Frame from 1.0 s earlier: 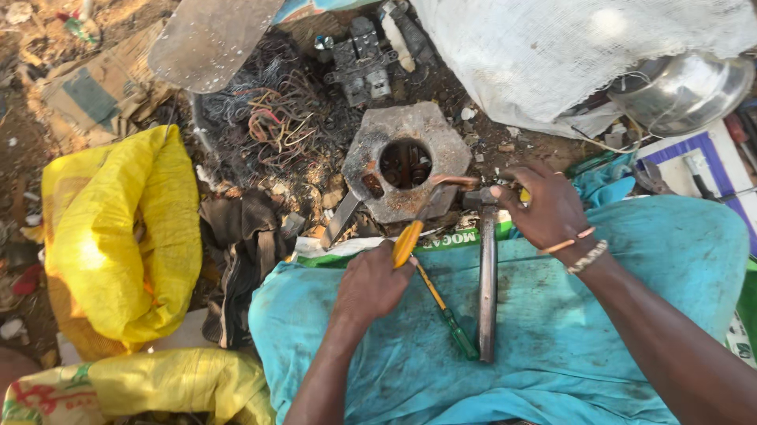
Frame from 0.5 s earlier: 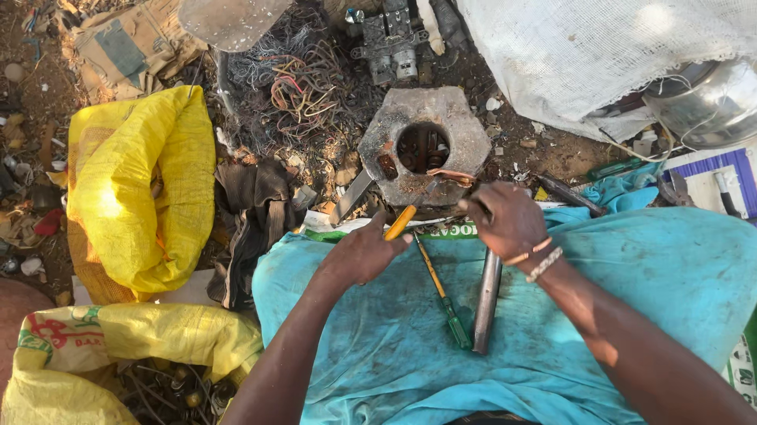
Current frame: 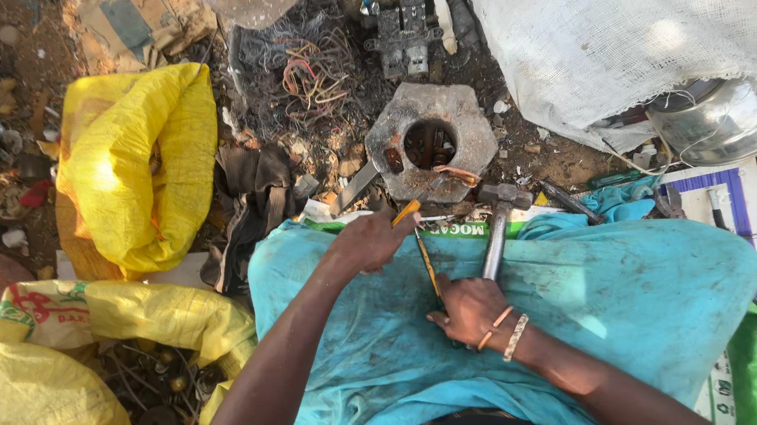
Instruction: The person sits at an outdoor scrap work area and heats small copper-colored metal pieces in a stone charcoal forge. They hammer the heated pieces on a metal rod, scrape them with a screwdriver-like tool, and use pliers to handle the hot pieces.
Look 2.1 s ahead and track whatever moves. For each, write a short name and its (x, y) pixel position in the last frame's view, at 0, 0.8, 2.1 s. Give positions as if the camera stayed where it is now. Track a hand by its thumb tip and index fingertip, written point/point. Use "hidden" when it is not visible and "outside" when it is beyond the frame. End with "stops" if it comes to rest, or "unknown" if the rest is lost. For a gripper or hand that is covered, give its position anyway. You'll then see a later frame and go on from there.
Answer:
green-handled screwdriver with yellow shaft: (438, 292) (512, 211) (498, 116)
left hand: (423, 222)/(406, 220) (415, 211)/(386, 226) (408, 212)/(386, 211)
right hand: (433, 311)/(448, 290) (534, 239)/(520, 208) (522, 119)/(517, 118)

